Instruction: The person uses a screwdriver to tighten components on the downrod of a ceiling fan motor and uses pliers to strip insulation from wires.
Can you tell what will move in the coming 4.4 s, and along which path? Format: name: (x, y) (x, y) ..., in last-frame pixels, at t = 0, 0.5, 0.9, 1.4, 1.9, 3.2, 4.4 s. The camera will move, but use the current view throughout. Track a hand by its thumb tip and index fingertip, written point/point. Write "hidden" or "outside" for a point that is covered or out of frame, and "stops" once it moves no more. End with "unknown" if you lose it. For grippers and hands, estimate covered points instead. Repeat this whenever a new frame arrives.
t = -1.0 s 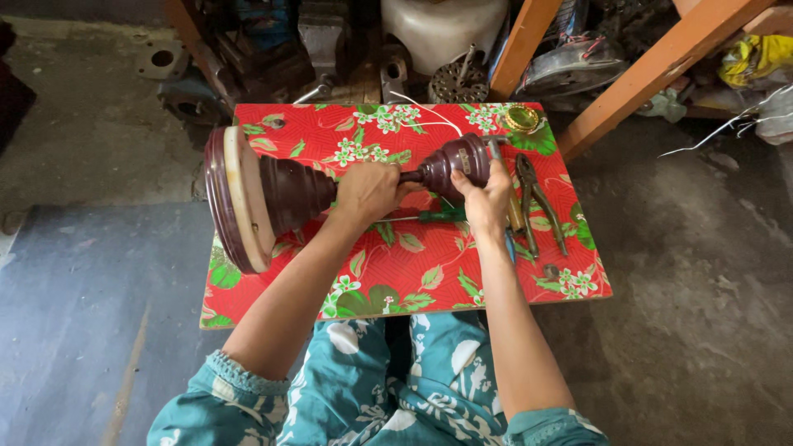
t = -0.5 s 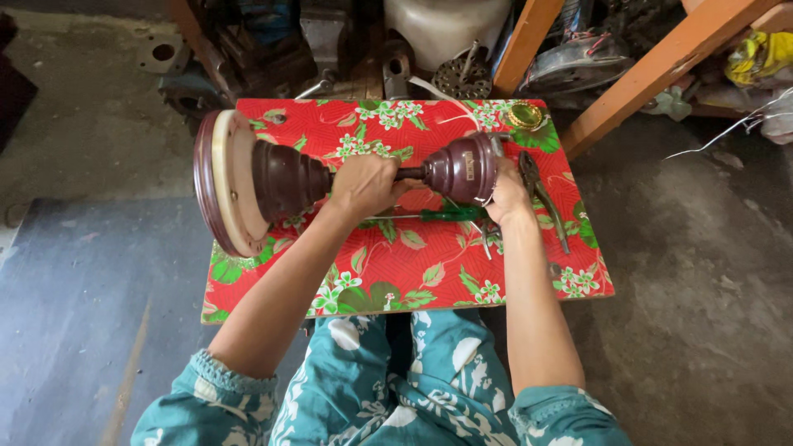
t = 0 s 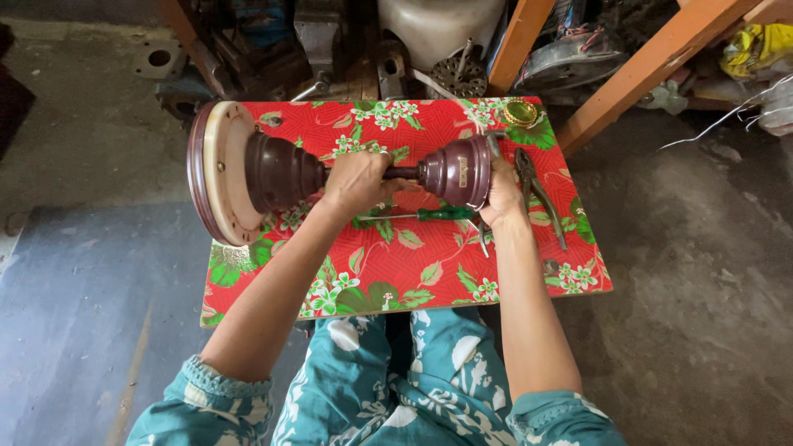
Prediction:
maroon ceiling fan motor with downrod and canopies: (312, 173) (310, 191) (307, 187) (315, 192) (317, 201) (313, 189) (317, 190)
left hand: (415, 190)/(381, 178) (422, 198)/(400, 183) (413, 178)/(402, 169) (406, 179)/(402, 175) (434, 220)/(399, 191) (429, 215)/(399, 182) (430, 216)/(400, 183)
right hand: (473, 158)/(467, 151) (474, 155)/(471, 147) (480, 156)/(486, 148) (476, 158)/(468, 157) (468, 168)/(460, 169) stops

